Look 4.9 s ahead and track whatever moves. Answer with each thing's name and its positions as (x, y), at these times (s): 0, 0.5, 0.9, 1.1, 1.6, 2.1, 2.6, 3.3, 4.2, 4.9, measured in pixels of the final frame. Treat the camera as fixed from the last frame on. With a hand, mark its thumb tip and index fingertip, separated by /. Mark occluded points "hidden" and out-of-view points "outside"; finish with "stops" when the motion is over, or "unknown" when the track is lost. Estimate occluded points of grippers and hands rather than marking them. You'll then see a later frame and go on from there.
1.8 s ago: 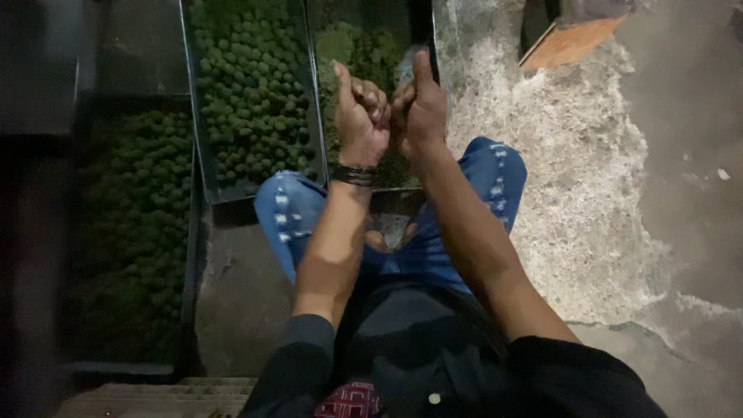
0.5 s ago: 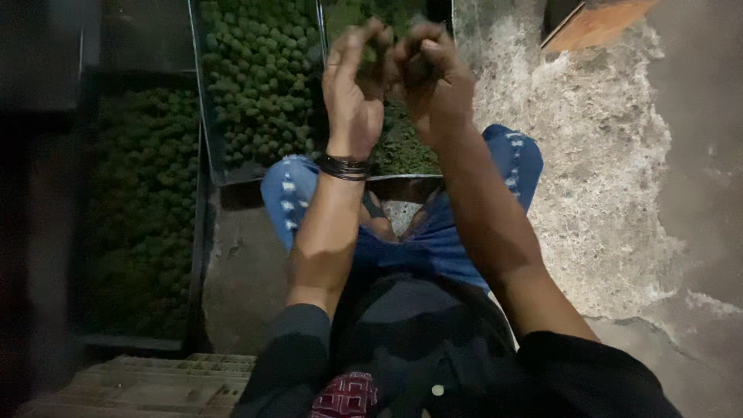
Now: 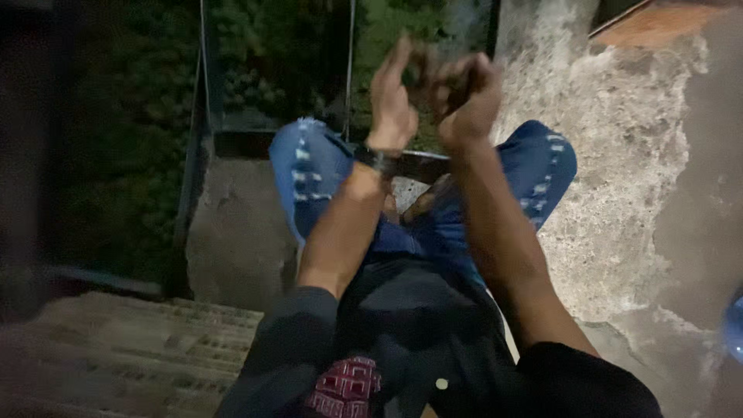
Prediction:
green dough ball: (411, 72) (376, 150) outside hidden hidden hidden hidden hidden hidden hidden
green dough ball: (460, 86) (405, 150) hidden hidden hidden hidden hidden hidden hidden hidden
left hand: (398, 50)/(407, 39) (351, 122)/(373, 129) outside (405, 65)/(405, 61) (377, 47)/(369, 34) (396, 55)/(388, 37) (388, 32)/(386, 17) (417, 66)/(421, 82) (405, 80)/(395, 110) (397, 99)/(403, 108)
right hand: (489, 51)/(465, 76) (414, 115)/(402, 137) (406, 6)/(400, 2) (413, 80)/(407, 85) (422, 111)/(429, 102) (409, 84)/(409, 88) (413, 92)/(415, 87) (414, 90)/(420, 76) (452, 85)/(451, 111) (451, 103)/(439, 119)

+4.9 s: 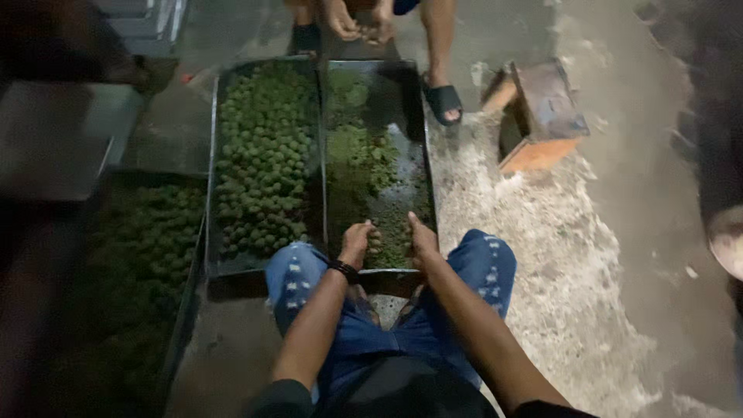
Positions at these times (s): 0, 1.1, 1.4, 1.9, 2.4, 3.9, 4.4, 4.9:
left hand: (366, 220)/(374, 226) (368, 222)/(371, 228) (384, 226)/(383, 236) (365, 222)/(366, 229) (372, 218)/(374, 225) (370, 217)/(371, 224) (371, 206)/(377, 212) (371, 209)/(390, 221)
right hand: (410, 212)/(406, 226) (395, 231)/(396, 227) (418, 220)/(427, 243) (397, 213)/(400, 228) (398, 210)/(398, 217) (397, 211)/(395, 224) stops

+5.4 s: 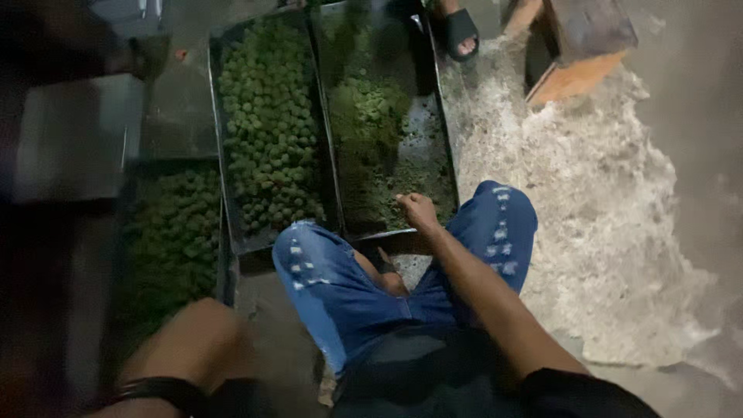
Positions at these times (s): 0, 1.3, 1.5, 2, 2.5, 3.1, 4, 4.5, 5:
green dough ball: hidden hidden hidden (393, 197) (395, 199) (404, 203) (407, 201) (404, 208) (403, 222)
left hand: (51, 282)/(127, 279) (366, 198)/(376, 200) (366, 195)/(377, 204) (363, 189)/(370, 194) (362, 190)/(371, 197) (360, 190)/(368, 208) (357, 192)/(368, 207) (358, 192)/(368, 208) (365, 204)/(375, 207)
right hand: (397, 196)/(400, 209) (386, 186)/(382, 186) (379, 180)/(386, 200) (393, 173)/(391, 186) (394, 184)/(387, 187) (404, 179)/(402, 199) (406, 183)/(400, 195) (398, 189)/(394, 198) (400, 207)/(395, 207)

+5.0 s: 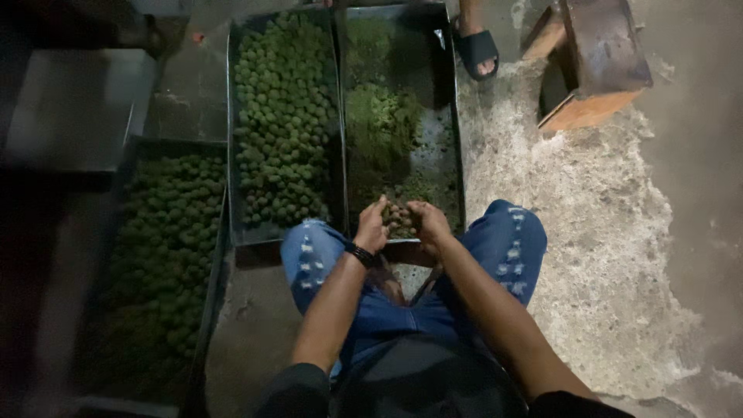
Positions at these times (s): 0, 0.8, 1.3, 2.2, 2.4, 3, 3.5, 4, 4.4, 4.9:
green dough ball: (388, 217) (394, 143) (388, 158) (370, 185) (380, 180) (376, 199) (401, 170) (385, 196) (393, 200) (390, 205)
green dough ball: (416, 219) (448, 151) (454, 162) (456, 186) (446, 171) (458, 205) (426, 169) (418, 192) (417, 193) (421, 199)
left hand: (381, 197)/(390, 201) (364, 128)/(396, 161) (347, 131)/(383, 173) (322, 148)/(359, 174) (346, 168)/(372, 174) (336, 163)/(370, 176) (374, 147)/(393, 157) (374, 179)/(385, 184) (380, 185)/(393, 193) (372, 184)/(386, 199)
right hand: (415, 204)/(409, 203) (480, 128)/(457, 132) (493, 157)/(465, 150) (507, 149)/(465, 191) (487, 155)/(465, 153) (501, 163)/(464, 185) (448, 143)/(431, 154) (420, 174)/(413, 181) (421, 174)/(413, 181) (428, 180)/(418, 188)

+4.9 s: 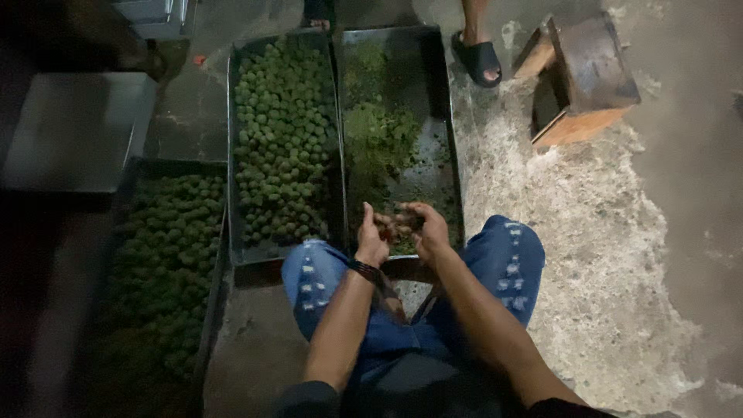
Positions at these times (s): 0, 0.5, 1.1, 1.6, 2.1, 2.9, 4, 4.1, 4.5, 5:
green dough ball: (384, 226) (382, 226) (375, 239) hidden hidden hidden hidden hidden hidden hidden
green dough ball: hidden hidden hidden hidden hidden hidden (400, 210) (401, 213) (421, 217) (432, 229)
left hand: (366, 205)/(380, 220) (361, 203)/(377, 220) (347, 215)/(368, 226) (335, 197)/(335, 193) (376, 201)/(380, 195) (389, 217)/(384, 205) (393, 200)/(395, 206) (394, 203)/(394, 211) (386, 205)/(389, 210) (391, 212)/(394, 225)
right hand: (421, 202)/(412, 210) (415, 200)/(411, 213) (406, 205)/(410, 226) (379, 191)/(378, 188) (389, 208)/(392, 203) (409, 196)/(405, 189) (392, 209)/(394, 203) (393, 210)/(397, 203) (416, 207)/(411, 203) (432, 208)/(432, 231)

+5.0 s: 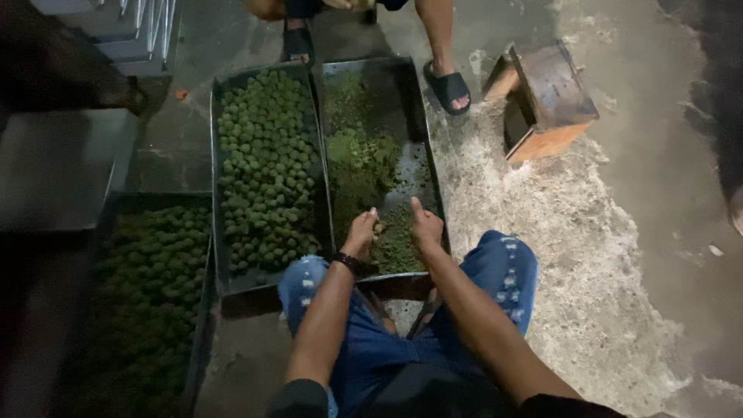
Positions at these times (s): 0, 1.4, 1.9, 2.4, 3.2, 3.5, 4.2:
green dough ball: (417, 222) (413, 211) (409, 204) (405, 198) (397, 208) (348, 173) hidden
left hand: (376, 208)/(379, 220) (378, 207)/(381, 213) (376, 209)/(379, 215) (373, 212)/(376, 217) (401, 249)/(395, 248) (394, 250)/(395, 247) (386, 234)/(386, 232)
right hand: (414, 201)/(416, 223) (408, 193)/(409, 205) (407, 189)/(405, 198) (412, 177)/(406, 189) (383, 188)/(390, 200) (350, 168)/(348, 163) (383, 188)/(373, 178)

